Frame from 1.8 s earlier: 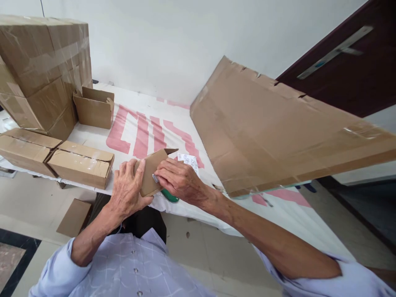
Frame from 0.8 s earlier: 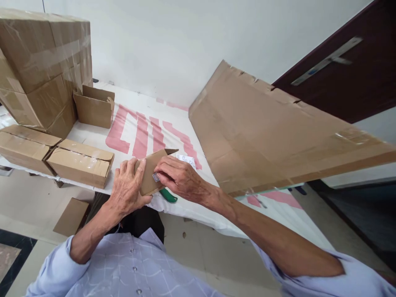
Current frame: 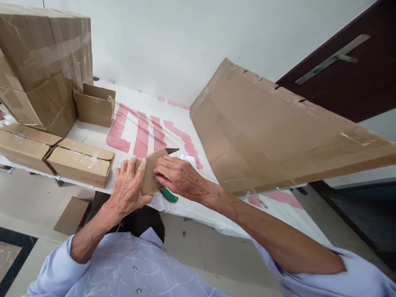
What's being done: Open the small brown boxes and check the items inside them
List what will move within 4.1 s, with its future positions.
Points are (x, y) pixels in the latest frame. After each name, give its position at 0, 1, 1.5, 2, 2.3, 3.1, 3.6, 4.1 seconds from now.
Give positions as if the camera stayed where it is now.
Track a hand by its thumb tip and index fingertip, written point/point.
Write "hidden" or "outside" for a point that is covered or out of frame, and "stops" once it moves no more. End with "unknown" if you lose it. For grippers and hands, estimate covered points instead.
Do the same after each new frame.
small brown cardboard box: (152, 172) (151, 170) (146, 161) (153, 159) (153, 164) (142, 156) (143, 157) (148, 160)
small sticker: hidden (155, 178) (192, 178) (224, 179) (221, 184) (211, 169) (195, 165) hidden
left hand: (143, 193)/(146, 161) (143, 193)/(145, 160) (138, 179)/(135, 146) (143, 178)/(147, 144) (142, 185)/(144, 149) (133, 175)/(130, 140) (134, 176)/(133, 141) (137, 182)/(138, 146)
right hand: (156, 172)/(156, 178) (154, 170)/(155, 176) (207, 185)/(204, 189) (228, 179)/(220, 180) (223, 184)/(217, 185) (212, 170)/(211, 172) (195, 168)/(195, 168) (192, 171)/(192, 171)

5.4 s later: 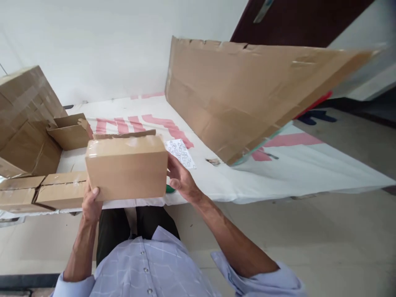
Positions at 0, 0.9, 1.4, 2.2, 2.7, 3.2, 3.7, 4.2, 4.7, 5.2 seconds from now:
small brown cardboard box: (127, 167) (137, 181) (134, 187) (138, 196) (137, 195) (131, 196) stops
purple tissue pack: hidden hidden (132, 183) (133, 193) (136, 179) (124, 164) (102, 133) (111, 148) (102, 128) (113, 157)
left hand: (97, 187)/(98, 173) (119, 200)/(113, 177) (103, 187)/(112, 185) (129, 221)/(114, 179) (127, 213)/(110, 176) unknown
right hand: (169, 182)/(156, 151) (154, 194)/(157, 164) (158, 192)/(155, 185) (145, 194)/(142, 190) (142, 166)/(143, 171) (130, 155)/(129, 160) (109, 129)/(106, 128) (115, 145)/(113, 148) (113, 137)/(110, 118) (124, 162)/(117, 147)

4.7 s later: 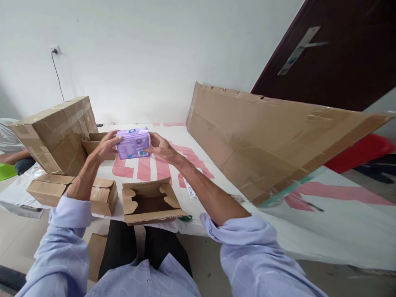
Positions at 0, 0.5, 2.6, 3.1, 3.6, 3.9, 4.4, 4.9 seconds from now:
small brown cardboard box: (150, 203) (150, 203) hidden (108, 140) stops
small brown cardboard box: (99, 196) (99, 196) (99, 196) (99, 196) (98, 187) (130, 191) (142, 194) (146, 195)
green utility knife: (186, 218) (186, 218) (179, 207) (200, 210) (218, 212) (223, 217) (218, 214) (218, 214)
purple tissue pack: (133, 143) (138, 167) hidden hidden hidden hidden hidden hidden
left hand: (126, 141)/(125, 137) (133, 178)/(138, 162) unknown
right hand: (142, 151)/(141, 136) (147, 174)/(143, 160) (182, 215)/(182, 213) (203, 216)/(202, 215) (225, 219)/(219, 214) (229, 219)/(224, 214) (166, 197)/(162, 187) (177, 197)/(174, 190)

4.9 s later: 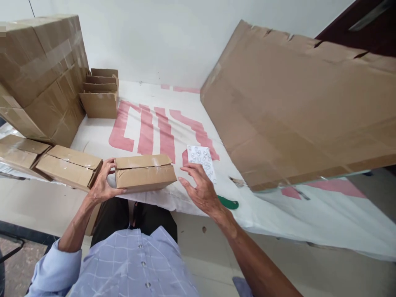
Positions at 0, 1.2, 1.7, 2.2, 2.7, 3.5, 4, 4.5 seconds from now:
green utility knife: (226, 202) (154, 168) (202, 176) (208, 185) (215, 195) stops
left hand: (126, 191)/(120, 169) (129, 192)/(126, 169) (120, 190)/(119, 160) (124, 181)/(118, 155) (119, 171)/(116, 154) (124, 172)/(118, 152) (115, 170)/(116, 151) (118, 177)/(121, 152)
right hand: (181, 178)/(178, 170) (151, 168)/(153, 169) (197, 176)/(194, 176) (177, 174)/(172, 166) (163, 186)/(161, 192) (157, 181)/(150, 176) (165, 194)/(161, 182) (162, 168)/(160, 166)

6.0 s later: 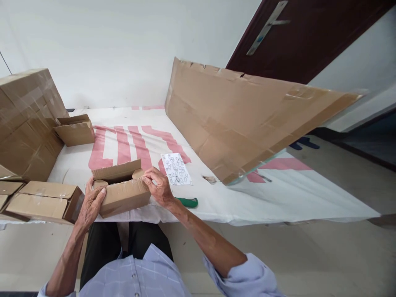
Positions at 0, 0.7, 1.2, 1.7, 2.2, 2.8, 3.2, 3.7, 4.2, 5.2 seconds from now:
small brown cardboard box: (122, 191) (121, 190) (123, 189) (122, 186) (128, 193) (130, 199) (130, 198) (125, 195) stops
cartoon-printed packet: (116, 194) (116, 194) (116, 194) (116, 194) (116, 194) (120, 196) (115, 192) (115, 183) (109, 157) (100, 146)
left hand: (104, 189)/(109, 190) (105, 190)/(109, 192) (104, 188)/(107, 191) (104, 185)/(105, 184) (109, 216)/(116, 212) (120, 219)/(119, 193) (117, 216)/(106, 179) (106, 178)/(107, 164) (96, 153)/(98, 155) (95, 141)/(89, 145)
right hand: (144, 176)/(141, 181) (134, 180)/(132, 187) (143, 175)/(140, 180) (195, 164)/(190, 165) unknown

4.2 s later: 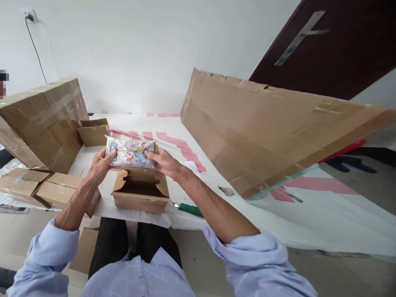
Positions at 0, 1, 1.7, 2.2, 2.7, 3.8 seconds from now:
small brown cardboard box: (141, 191) (141, 191) (142, 183) (140, 184) (137, 184) (131, 190)
cartoon-printed packet: (131, 153) (119, 146) (97, 145) (92, 147) stops
left hand: (118, 150)/(118, 153) (114, 141)/(108, 144) (92, 137)/(89, 140) (94, 139)/(87, 140) (119, 209)/(110, 166) (123, 216)/(116, 177)
right hand: (142, 153)/(141, 153) (122, 142)/(126, 144) (152, 173)/(158, 175) unknown

